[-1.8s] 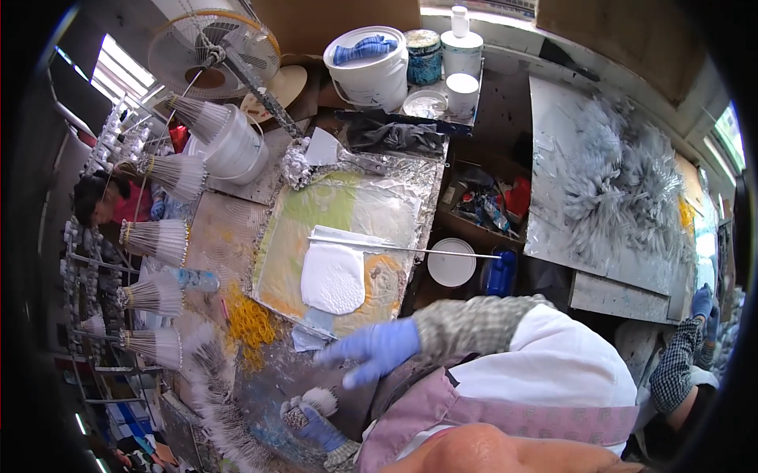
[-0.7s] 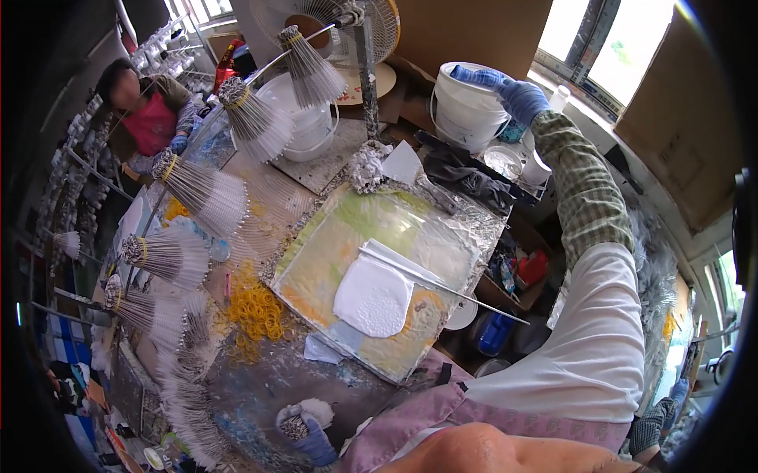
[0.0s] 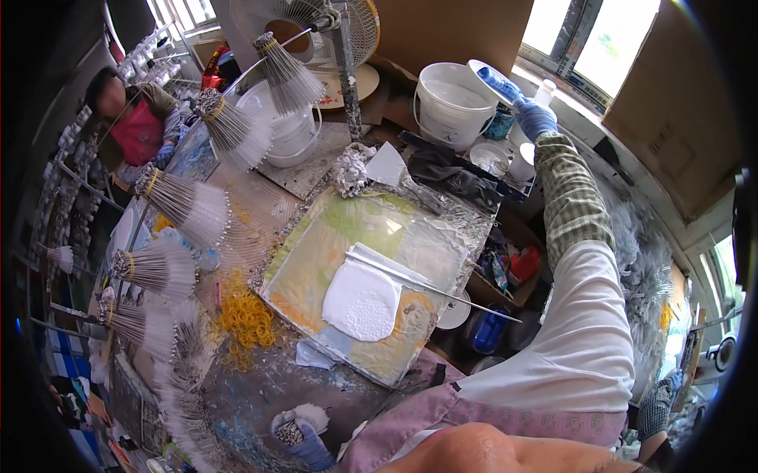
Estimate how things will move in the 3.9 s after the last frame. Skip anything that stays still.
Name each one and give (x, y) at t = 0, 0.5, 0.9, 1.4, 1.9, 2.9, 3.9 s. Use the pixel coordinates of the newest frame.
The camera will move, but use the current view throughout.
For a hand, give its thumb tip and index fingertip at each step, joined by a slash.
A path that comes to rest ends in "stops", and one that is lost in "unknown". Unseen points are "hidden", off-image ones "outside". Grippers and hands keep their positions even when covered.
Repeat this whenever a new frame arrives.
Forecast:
paint-coated spoon: hidden hidden (493, 163) (491, 164) (497, 160) (483, 149) hidden
right hand: (520, 114)/(518, 105) (526, 172)/(536, 183) (517, 162)/(518, 163) (498, 167)/(499, 162) (508, 160)/(509, 155) (509, 157)/(504, 155) (453, 78)/(454, 83)

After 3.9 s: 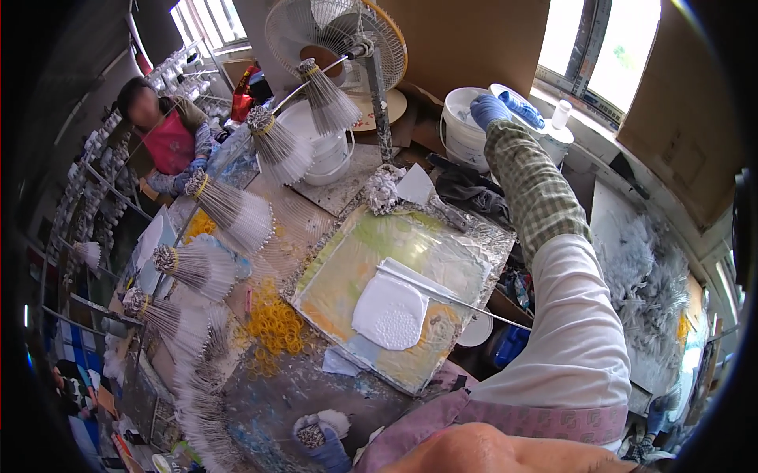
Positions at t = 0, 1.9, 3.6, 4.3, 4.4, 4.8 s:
bundle of thin white-tipped sticks: (320, 430) (349, 414) (327, 423) (328, 435) stops
left hand: (312, 417)/(293, 414) (358, 413)/(335, 403) (345, 417)/(323, 411) (335, 429)/(313, 425) stops
right hand: (475, 102)/(477, 107) (167, 107)/(171, 110) (339, 412)/(322, 393) (532, 138)/(538, 111) (536, 136)/(538, 111) (525, 119)/(521, 109)

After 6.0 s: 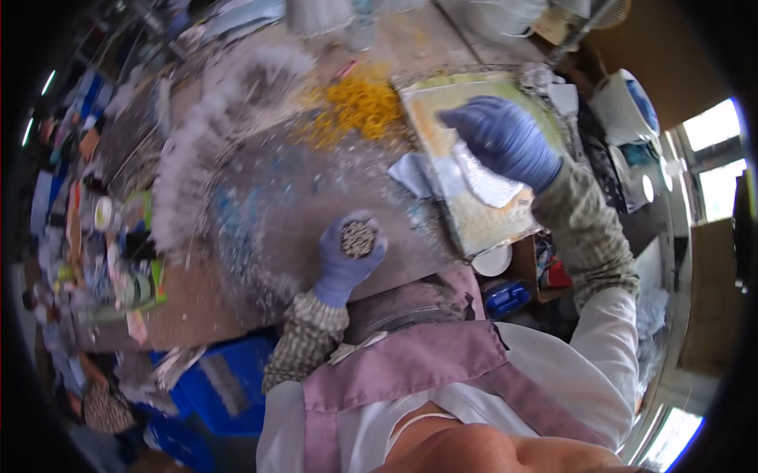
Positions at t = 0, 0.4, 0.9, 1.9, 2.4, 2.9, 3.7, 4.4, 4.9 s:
bundle of thin white-tipped sticks: (358, 238) (353, 241) (346, 244) (502, 163) (501, 165) (497, 162) (508, 158) stops
left hand: (381, 236)/(364, 218) (384, 234)/(368, 214) (379, 245)/(367, 223) (520, 174)/(520, 148) stops
right hand: (463, 136)/(442, 116) (323, 284)/(305, 184) (354, 271)/(359, 217) (496, 195)/(506, 162) (500, 196)/(508, 164) (494, 196)/(502, 165) (505, 202)/(514, 170) (491, 193)/(501, 166) (493, 197)/(501, 172)

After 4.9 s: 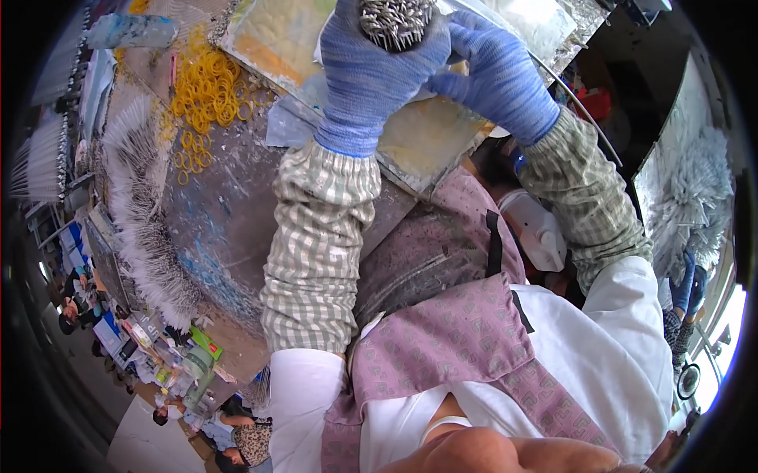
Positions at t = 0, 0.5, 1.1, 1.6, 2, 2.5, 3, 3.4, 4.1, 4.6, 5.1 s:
bundle of thin white-tipped sticks: (396, 21) (393, 14) (414, 25) (216, 287) (204, 299) (188, 305) (180, 301) (173, 288) (174, 305) (181, 305) (186, 306)
left hand: (431, 26)/outside (432, 25)/outside (450, 41)/outside (206, 273)/(188, 269) (194, 287)/(179, 288) (178, 292)/(162, 295) (169, 288)/(156, 289) (164, 275)/(152, 277) (166, 293)/(152, 291) (165, 297)/(150, 290) (170, 299)/(151, 290)
right hand: (417, 88)/(406, 40) (416, 85)/(410, 36) (440, 88)/(424, 39) (266, 112)/(250, 105) (269, 103)/(265, 100) unknown

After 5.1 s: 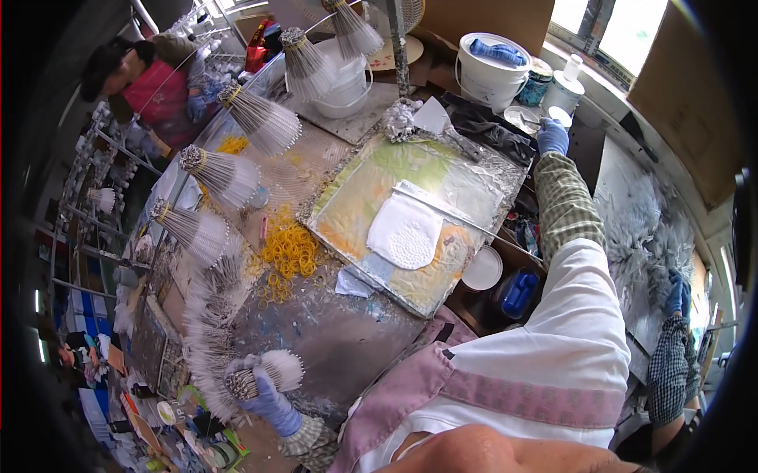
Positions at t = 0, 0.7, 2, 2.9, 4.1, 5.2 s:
bundle of thin white-tipped sticks: (265, 376) (270, 389) (269, 364) (276, 357) (284, 364) (362, 361)
left hand: (256, 366)/(237, 359) (267, 379)/(249, 375) (284, 351)/(226, 352) (299, 350)/(223, 353) (298, 359)/(306, 347) (357, 364)/(341, 352)
right hand: (541, 124)/(540, 120) (338, 262)/(333, 261) (276, 372)/(249, 319) (286, 374)/(246, 339) (308, 361)/(305, 351) (369, 360)/(353, 349)

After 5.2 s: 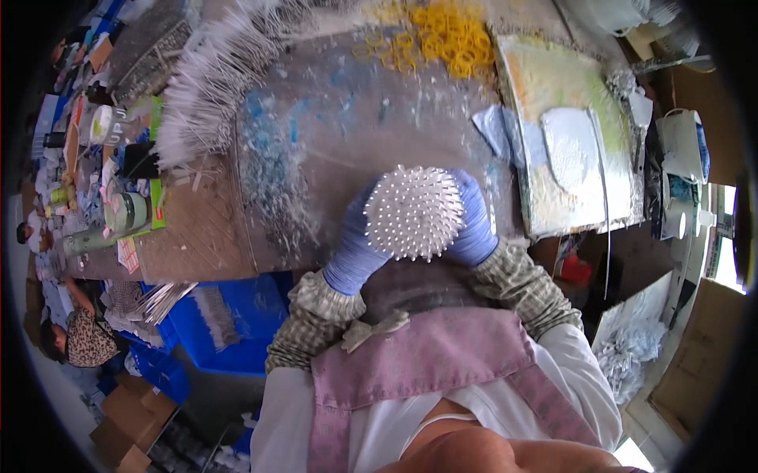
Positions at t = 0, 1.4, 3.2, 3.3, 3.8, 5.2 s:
bundle of thin white-tipped sticks: (413, 213) (417, 193) (577, 157) (587, 146) (567, 159) (531, 125)
yellow rubber band: hidden hidden (578, 154) (590, 143) hidden hidden
left hand: (407, 212)/(406, 183) (412, 216)/(396, 178) (578, 199)/(574, 113) (586, 174)/(582, 98) (612, 171)/(613, 126) (558, 77)/(551, 41)
right hand: (415, 217)/(412, 191) (405, 214)/(403, 181) (577, 192)/(587, 184) (592, 176)/(596, 171) (575, 162)/(583, 157) (595, 151)/(595, 145)

